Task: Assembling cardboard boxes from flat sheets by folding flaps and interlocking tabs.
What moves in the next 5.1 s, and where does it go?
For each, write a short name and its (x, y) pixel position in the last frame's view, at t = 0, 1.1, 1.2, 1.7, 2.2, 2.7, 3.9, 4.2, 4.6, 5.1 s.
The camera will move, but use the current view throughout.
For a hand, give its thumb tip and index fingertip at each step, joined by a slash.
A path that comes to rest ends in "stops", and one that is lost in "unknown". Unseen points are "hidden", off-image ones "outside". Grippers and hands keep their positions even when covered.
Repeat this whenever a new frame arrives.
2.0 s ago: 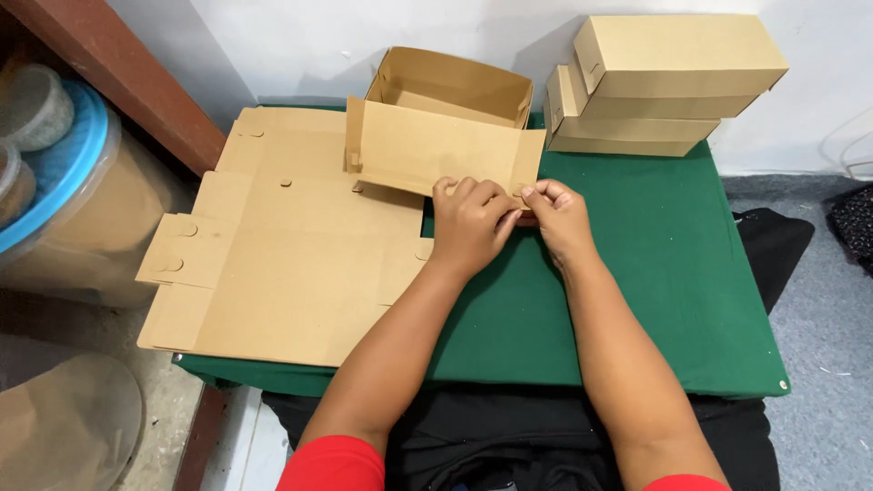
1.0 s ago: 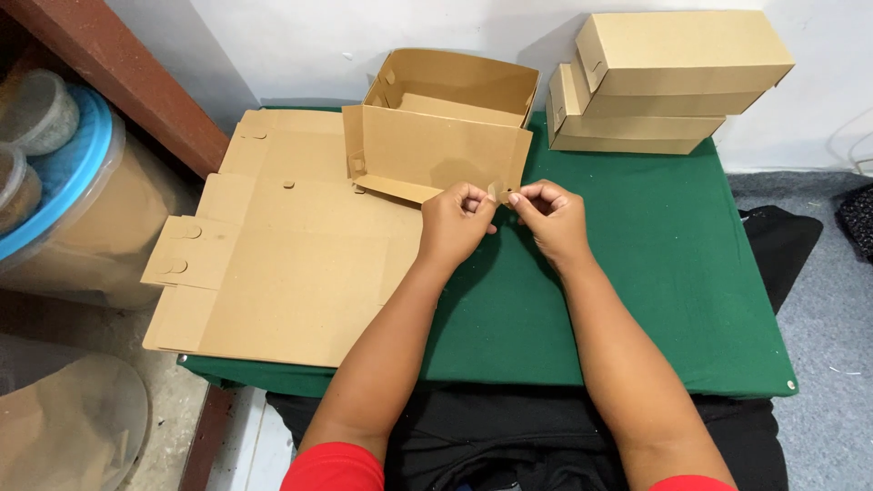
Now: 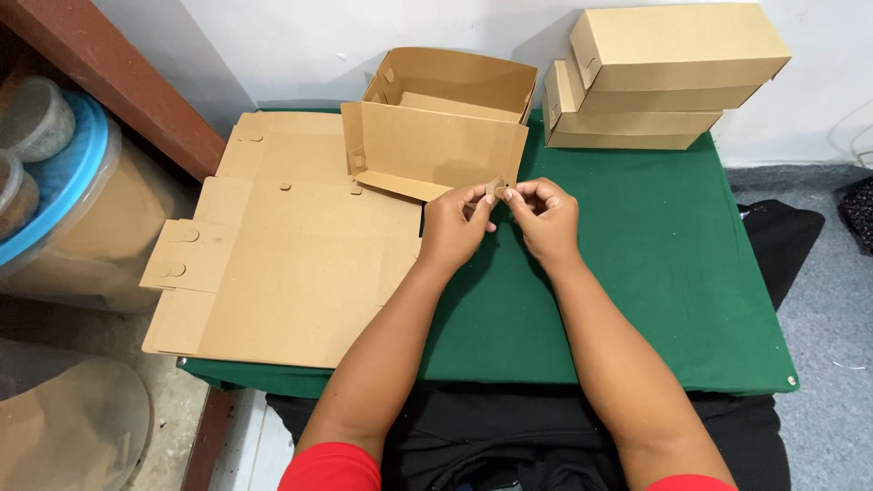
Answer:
kraft cardboard box with hinged lid: (441, 127) (443, 127) (444, 126) (444, 127) (441, 127) (440, 126) (455, 144) (441, 155) (455, 143) (481, 116)
left hand: (487, 199)/(488, 186) (488, 199)/(490, 191) (488, 200)/(492, 191) (487, 198)/(488, 187) (492, 204)/(490, 198) (489, 203)/(490, 197) (497, 244)/(495, 242) (509, 225)/(495, 239) (475, 176)/(455, 180) (453, 180)/(442, 153)
right hand: (510, 193)/(513, 195) (513, 193)/(517, 197) (509, 196)/(514, 197) (509, 196)/(509, 194) (506, 198)/(506, 196) (500, 198)/(501, 195) (542, 176)/(555, 153) (528, 198)/(559, 135) (525, 195)/(518, 184) (487, 224)/(476, 205)

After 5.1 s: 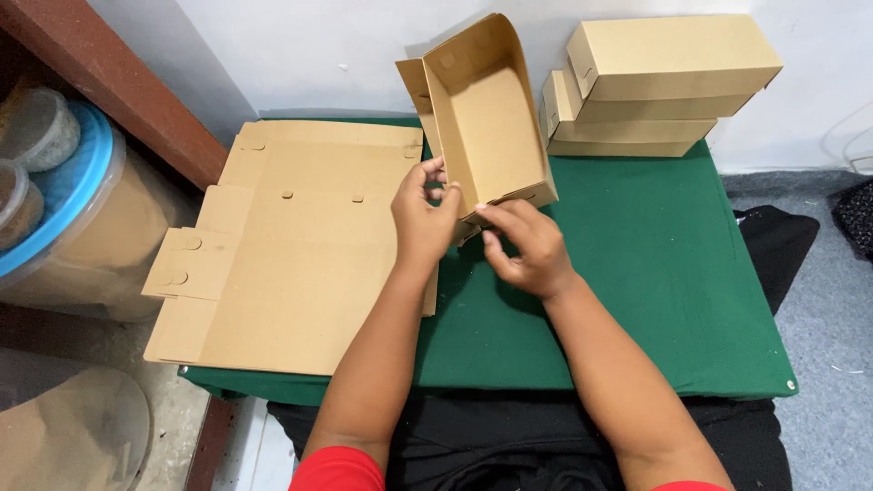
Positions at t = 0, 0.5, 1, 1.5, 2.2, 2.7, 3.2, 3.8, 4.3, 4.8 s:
kraft cardboard box with hinged lid: (480, 125) (478, 139) (471, 198) (487, 178) (487, 197) (486, 177) (487, 187) (481, 185) (480, 182) (477, 176)
left hand: (452, 187)/(442, 161) (416, 167)/(417, 159) (397, 165)/(353, 162) (413, 168)/(389, 136) (391, 171)/(389, 147) (386, 168)/(391, 145) (387, 162)/(384, 125) (393, 161)/(396, 144) (404, 167)/(404, 140) (427, 198)/(390, 129)
right hand: (486, 231)/(475, 212) (604, 175)/(631, 135) (589, 166)/(578, 155) (574, 167)/(578, 148) (576, 171)/(578, 164) (572, 177)/(571, 164) (602, 167)/(589, 136) (564, 183)/(555, 155) (533, 200)/(546, 158) (523, 207)/(550, 155)

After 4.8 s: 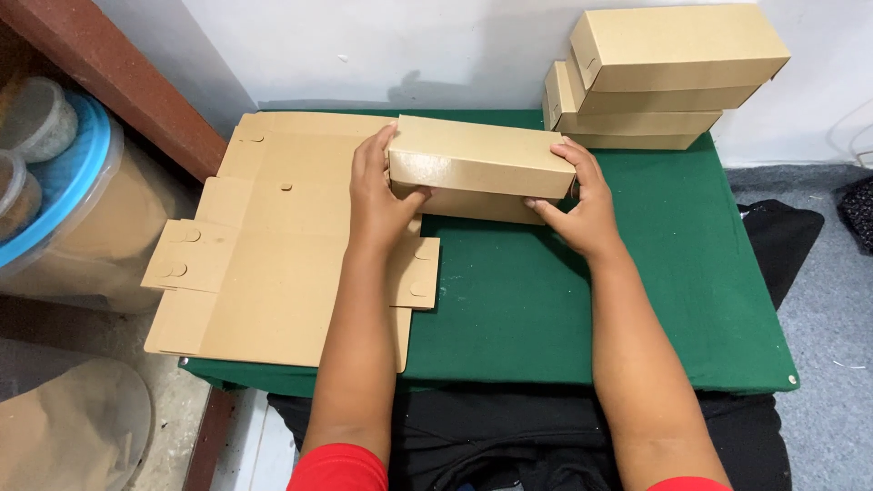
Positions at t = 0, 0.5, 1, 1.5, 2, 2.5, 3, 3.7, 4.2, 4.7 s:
kraft cardboard box with hinged lid: (480, 168) (476, 162) (481, 166) (481, 162) (479, 161) (489, 164) (499, 176) (488, 180) (494, 174) (503, 149)
left hand: (429, 190)/(392, 119) (396, 182)/(369, 139) (397, 180)/(369, 139) (405, 194)/(400, 150) (407, 166)/(381, 136) (401, 160)/(384, 137) (410, 167)/(387, 131) (467, 223)/(443, 156) (468, 206)/(439, 150) (438, 170)/(408, 126)
right hand: (526, 199)/(554, 146) (545, 181)/(544, 154) (558, 167)/(557, 149) (549, 176)/(550, 155) (545, 184)/(546, 158) (565, 174)/(594, 134) (584, 167)/(606, 119) (521, 215)/(538, 155) (528, 203)/(551, 151) (539, 192)/(585, 132)

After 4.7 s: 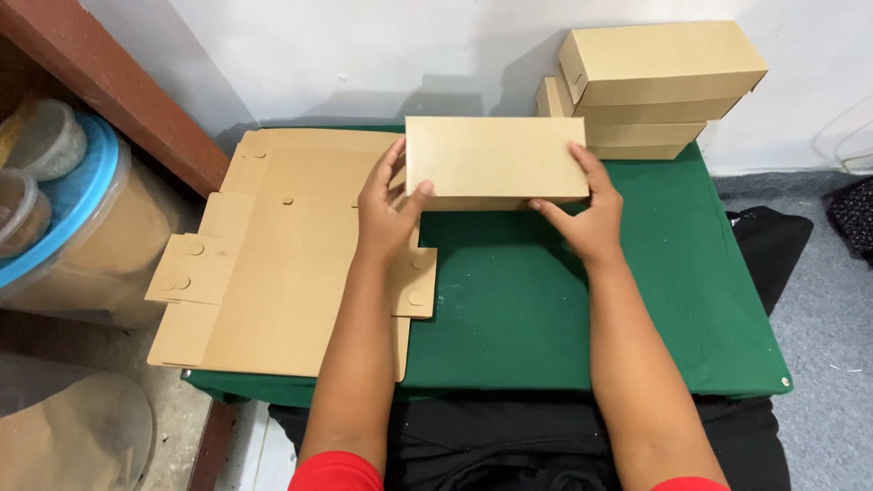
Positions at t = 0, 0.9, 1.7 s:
kraft cardboard box with hinged lid: (495, 162) (655, 23) (669, 20)
closed kraft cardboard box: (660, 72) (660, 72) (655, 100)
left hand: (433, 183)/(403, 141) (581, 93)/(531, 48) (579, 80)/(547, 49)
right hand: (531, 203)/(573, 145) (748, 62)/(808, 46) (710, 105)/(751, 76)

